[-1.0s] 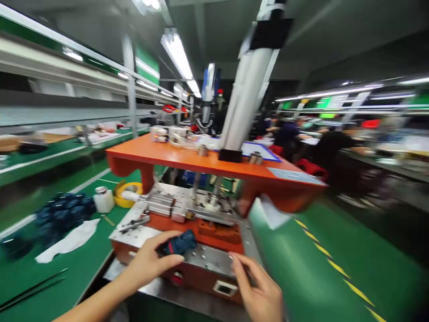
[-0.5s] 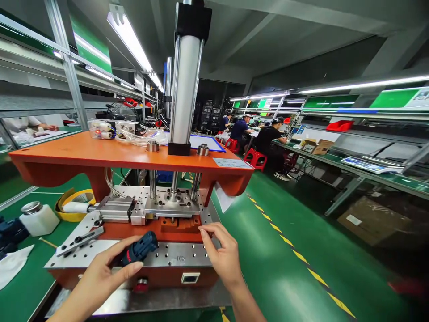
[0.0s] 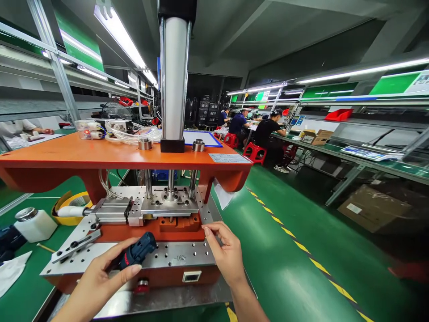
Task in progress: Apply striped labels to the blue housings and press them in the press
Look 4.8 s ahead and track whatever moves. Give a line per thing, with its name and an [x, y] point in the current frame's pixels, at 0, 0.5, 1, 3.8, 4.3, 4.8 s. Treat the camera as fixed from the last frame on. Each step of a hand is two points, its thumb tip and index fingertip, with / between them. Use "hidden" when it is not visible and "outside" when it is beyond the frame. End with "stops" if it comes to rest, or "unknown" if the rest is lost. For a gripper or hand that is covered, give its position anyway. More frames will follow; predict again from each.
right hand: [207, 228]/[203, 230] [208, 229]/[205, 231] [183, 219]/[180, 206] unknown

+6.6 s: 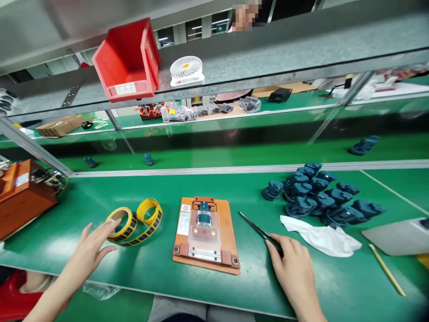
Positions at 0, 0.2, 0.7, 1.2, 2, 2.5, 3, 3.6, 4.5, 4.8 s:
black tweezers: [260, 232] [262, 231] [267, 232] [282, 216] [165, 194] [159, 196] [213, 190] [226, 192] stops
yellow roll of striped labels: [121, 224] [120, 218] [121, 218] [123, 221] [104, 227] [105, 228] [115, 221] stops
small dark striped label: hidden hidden hidden hidden [153, 212] [151, 215] [193, 211] [204, 217] stops
left hand: [121, 238]/[122, 222] [125, 226]/[125, 214] [155, 186]/[158, 181] [162, 182]/[158, 177] [151, 212]/[152, 207] [153, 213]/[153, 216] [171, 193]/[165, 194] [205, 263]/[208, 241] [204, 261]/[207, 232] [206, 260]/[210, 226]
right hand: [270, 242]/[270, 236] [270, 241]/[270, 236] [273, 242]/[272, 238] [285, 234]/[282, 228] [167, 197]/[173, 194] [163, 198]/[169, 197] [204, 196]/[209, 196] [215, 200]/[218, 202] [214, 199]/[216, 202] [212, 200]/[214, 201]

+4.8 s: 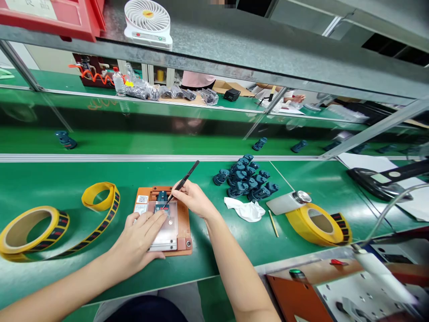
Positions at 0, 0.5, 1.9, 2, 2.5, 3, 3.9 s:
black tweezers: [182, 182] [204, 195] [216, 222] stops
clear hinged jig cover: [164, 225] [161, 225] [153, 287] stops
left hand: [162, 249]/[167, 216] [157, 235]/[155, 212] [141, 220]/[144, 205] [147, 198]/[151, 186] [159, 191]/[165, 177] [161, 188]/[163, 183] [164, 183]/[168, 174]
right hand: [170, 191]/[173, 190] [208, 204]/[204, 197] [156, 219]/[168, 206] [156, 220]/[166, 202] [165, 208]/[167, 207] [174, 198]/[160, 207] [162, 219]/[173, 193]

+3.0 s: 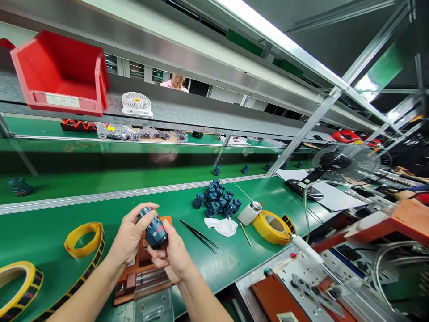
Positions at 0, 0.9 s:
blue plastic housing: [153, 228] [161, 221]
right hand: [165, 217]/[153, 231] [156, 240]/[163, 216]

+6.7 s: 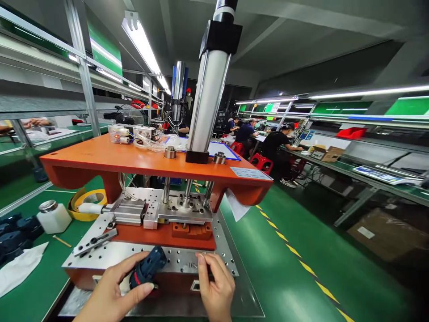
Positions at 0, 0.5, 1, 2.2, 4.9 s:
blue plastic housing: [149, 267] [149, 266] [148, 267] [160, 245] hidden
left hand: [150, 280]/[150, 253] [149, 280]/[149, 252] [147, 282]/[149, 253] [162, 253]/[162, 231] outside
right hand: [203, 258]/[198, 260] [202, 257]/[197, 258] [204, 259]/[198, 262] [199, 218]/[197, 207] unknown

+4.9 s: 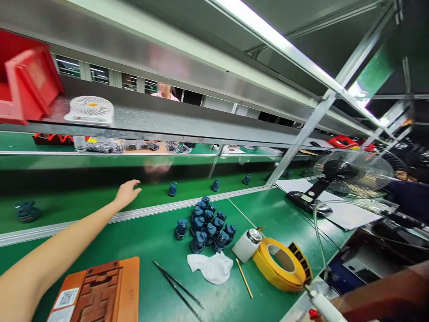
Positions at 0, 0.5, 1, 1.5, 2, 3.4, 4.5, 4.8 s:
blue plastic housing: [172, 189] [170, 188] [112, 250] [94, 296] stops
black tweezers: [178, 288] [178, 288] [178, 288] [178, 288] [178, 288] [92, 291] [117, 256] [128, 253]
small dark striped label: hidden hidden hidden hidden hidden outside [69, 312] [82, 311]
left hand: [139, 186]/[137, 182] [172, 181]/[170, 180] [115, 221]/[130, 228] outside unknown

